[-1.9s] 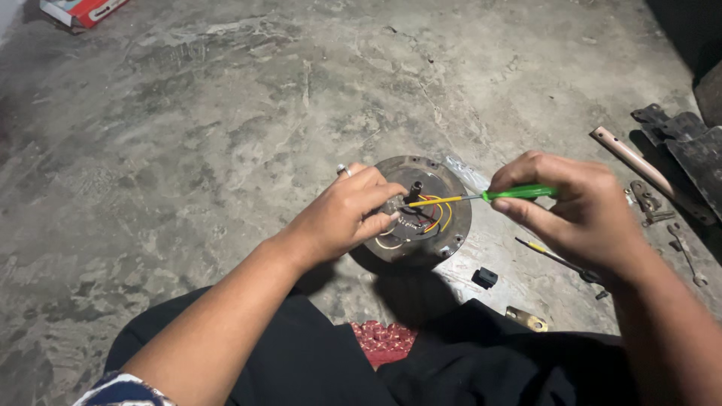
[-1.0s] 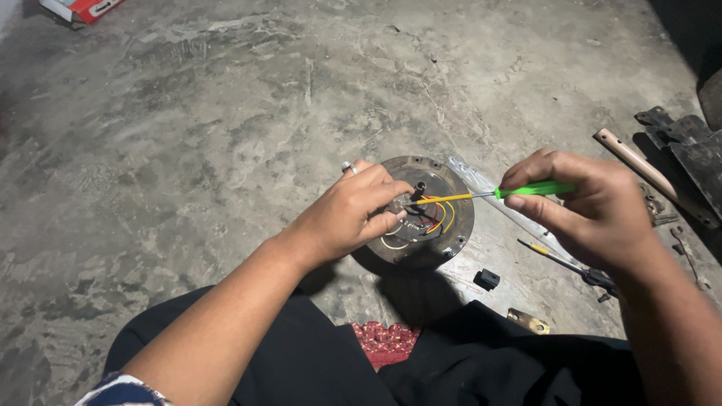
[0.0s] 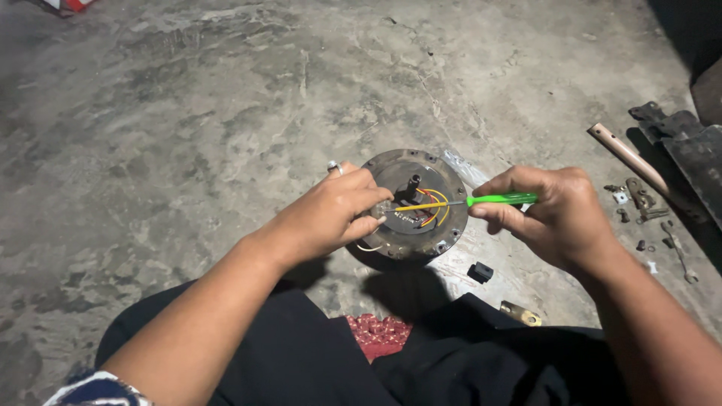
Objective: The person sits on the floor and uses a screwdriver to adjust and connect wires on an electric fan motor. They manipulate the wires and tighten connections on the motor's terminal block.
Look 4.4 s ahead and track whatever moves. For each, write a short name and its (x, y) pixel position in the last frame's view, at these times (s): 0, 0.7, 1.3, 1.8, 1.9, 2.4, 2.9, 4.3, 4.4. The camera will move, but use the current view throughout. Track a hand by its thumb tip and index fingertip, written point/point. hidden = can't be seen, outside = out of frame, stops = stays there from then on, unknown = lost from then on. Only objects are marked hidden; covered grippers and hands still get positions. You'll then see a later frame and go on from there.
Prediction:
green-handled screwdriver with yellow shaft: (466, 202) (452, 204) (488, 212) (489, 227) (487, 227) (470, 196) (523, 164) (482, 204) (485, 203)
white capacitor with wired terminal block: (379, 211) (370, 207) (377, 240) (382, 250) (383, 249) (374, 231) (381, 226) (377, 239) (377, 240)
left hand: (377, 225)/(390, 199) (369, 222)/(380, 197) (381, 255)/(396, 230) (383, 263)/(401, 242) (382, 261)/(400, 240) (378, 238)/(392, 216) (388, 232)/(402, 209) (382, 246)/(401, 226) (385, 249)/(403, 226)
right hand: (476, 210)/(480, 199) (475, 217)/(478, 200) (525, 213)/(530, 175) (505, 238)/(527, 212) (497, 232)/(518, 214) (498, 201)/(490, 179) (560, 164)/(563, 145) (509, 213)/(512, 188) (505, 210)/(510, 189)

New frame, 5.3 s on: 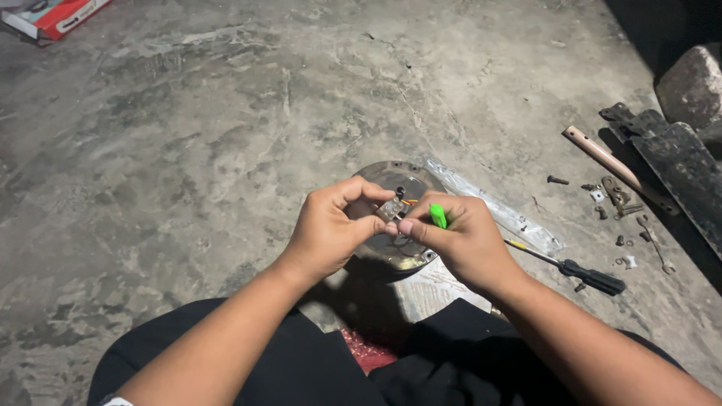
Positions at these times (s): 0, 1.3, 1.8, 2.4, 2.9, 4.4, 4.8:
green-handled screwdriver with yellow shaft: (438, 215) (468, 200) (451, 219) (433, 228) (440, 221) (436, 200) (429, 211)
white capacitor with wired terminal block: (388, 212) (374, 214) (368, 224) (360, 225) (362, 218) (367, 218) (355, 236)
left hand: (391, 223)/(392, 200) (359, 220)/(382, 203) (364, 230)/(377, 210) (356, 231)/(370, 212) (353, 223)/(369, 204) (364, 205)/(356, 193) (361, 210)/(365, 214)
right hand: (405, 226)/(405, 234) (479, 213)/(482, 199) (464, 224)/(462, 214) (472, 238)/(439, 219) (460, 231)/(443, 215) (418, 220)/(409, 213) (418, 230)/(408, 226)

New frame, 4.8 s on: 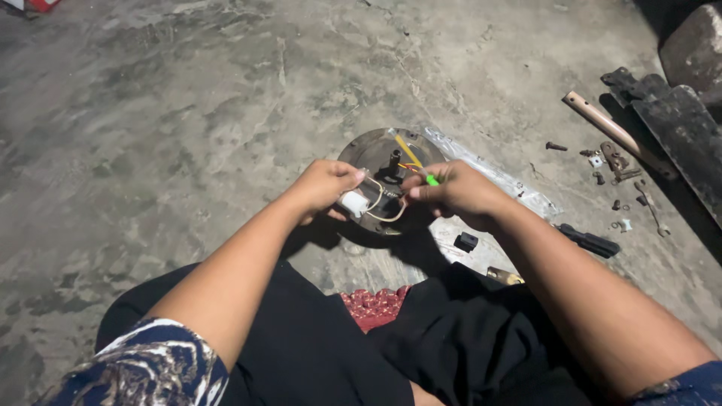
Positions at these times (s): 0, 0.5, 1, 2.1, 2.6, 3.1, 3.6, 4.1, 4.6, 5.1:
green-handled screwdriver with yellow shaft: (426, 175) (418, 183) hidden (417, 181) (435, 167) stops
white capacitor with wired terminal block: (354, 202) (372, 204) (400, 184) (372, 180) (370, 184) (381, 188) (372, 182) (369, 161) (384, 154) (378, 154)
left hand: (359, 177)/(363, 182) (370, 192)/(381, 180) (370, 186)/(387, 171) (368, 181)/(371, 164) (366, 178)/(369, 176) (378, 186)/(379, 180) (358, 187)/(372, 172) (349, 175)/(356, 165) (368, 174)/(367, 165) (360, 174)/(363, 162)
right hand: (416, 193)/(406, 190) (405, 198)/(401, 200) (412, 200)/(403, 201) (404, 195)/(398, 185) (424, 176)/(417, 174) stops

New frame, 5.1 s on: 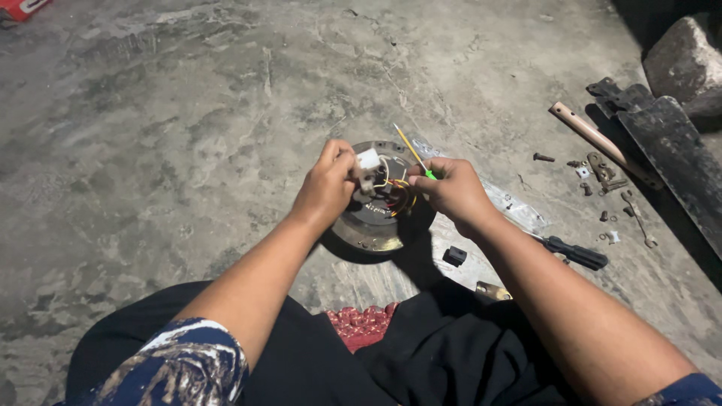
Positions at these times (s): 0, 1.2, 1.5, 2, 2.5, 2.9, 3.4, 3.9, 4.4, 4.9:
green-handled screwdriver with yellow shaft: (428, 171) (422, 175) (420, 181) (420, 178) (409, 168) (414, 175) (416, 182) (419, 175) (416, 173) (413, 170)
white capacitor with wired terminal block: (365, 161) (377, 162) (371, 165) (378, 162) stops
red, yellow and black motor wires: (400, 194) (400, 194) (401, 196) (408, 192) (408, 192) (411, 192) (408, 188) (403, 174) (402, 169) (401, 167)
left hand: (348, 181)/(351, 169) (357, 180)/(364, 173) (361, 183)/(367, 142) (376, 203)/(386, 163) (380, 203)/(382, 154) (378, 203)/(379, 166) (376, 203)/(375, 168) (375, 204)/(386, 170) (376, 203)/(384, 168) (382, 172)/(378, 166)
right hand: (412, 181)/(409, 179) (409, 186)/(409, 191) (402, 195)/(404, 188) (408, 190)/(404, 183) (397, 176)/(401, 182) (398, 186)/(394, 181) (399, 199)/(396, 192) (401, 175)/(404, 186) (398, 176)/(401, 184) (396, 177)/(388, 172)

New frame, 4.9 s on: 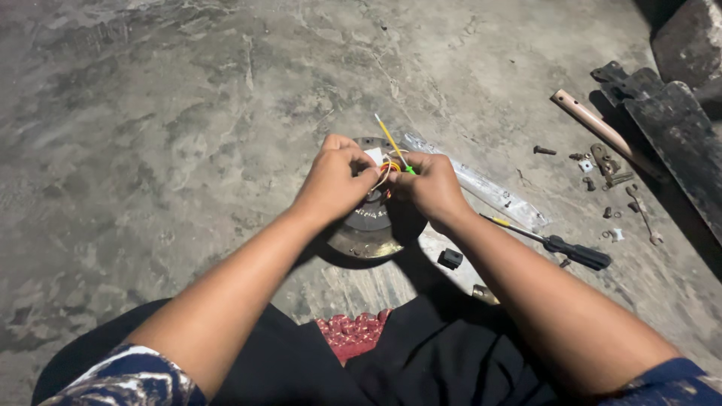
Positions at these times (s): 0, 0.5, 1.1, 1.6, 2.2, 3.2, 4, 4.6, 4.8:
green-handled screwdriver with yellow shaft: (407, 168) (419, 165) (416, 165) (422, 171) (423, 164) (432, 151) (436, 166) (446, 160) (447, 160)
white capacitor with wired terminal block: (372, 158) (384, 156) (371, 164) (371, 162) (378, 158) (362, 171) (373, 164) (385, 160) (375, 168)
red, yellow and black motor wires: (388, 170) (393, 168) (388, 170) (383, 167) (384, 163) (399, 166) (398, 167) (406, 162) (401, 155)
left hand: (375, 171)/(371, 164) (392, 176)/(384, 157) (388, 176)/(381, 155) (384, 170)/(378, 153) (382, 168)/(377, 165) (373, 206)/(369, 169) (388, 181)/(383, 150) (397, 161)/(397, 151) (381, 153)/(383, 148)
right hand: (390, 175)/(382, 170) (397, 166)/(393, 162) (394, 166)/(392, 167) (393, 173)/(385, 161) (392, 169)/(393, 156) (408, 160)/(403, 167) (419, 188)/(418, 190) (420, 179)/(417, 173) (422, 181)/(415, 172)

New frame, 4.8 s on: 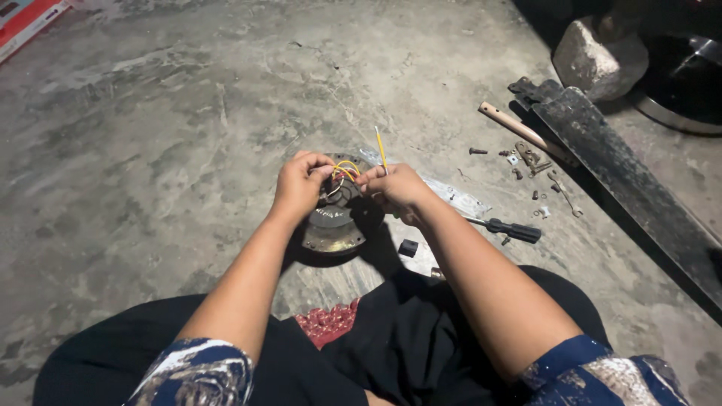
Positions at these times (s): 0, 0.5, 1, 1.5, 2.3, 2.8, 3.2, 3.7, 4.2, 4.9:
green-handled screwdriver with yellow shaft: (386, 170) (393, 172) (391, 154) (380, 153) (374, 160) (383, 161) (378, 167) stops
red, yellow and black motor wires: (346, 170) (342, 167) (344, 164) (343, 169) (341, 173) (341, 174) (343, 176) (342, 176) (332, 172) (338, 173)
left hand: (329, 170)/(330, 166) (323, 159)/(326, 161) (329, 158)/(333, 162) (334, 180)/(335, 176) (327, 162)/(330, 161) (331, 163)/(337, 162) (331, 164)/(338, 165) (333, 167)/(340, 168) (320, 158)/(328, 157) (325, 160)/(331, 161)
right hand: (367, 191)/(360, 184) (367, 187)/(363, 176) (365, 166)/(361, 157) (355, 155)/(350, 155) (359, 173)/(357, 176) (359, 168)/(357, 169) (358, 172)/(357, 176) (359, 170)/(357, 175) (350, 180)/(344, 168) (356, 174)/(352, 171)

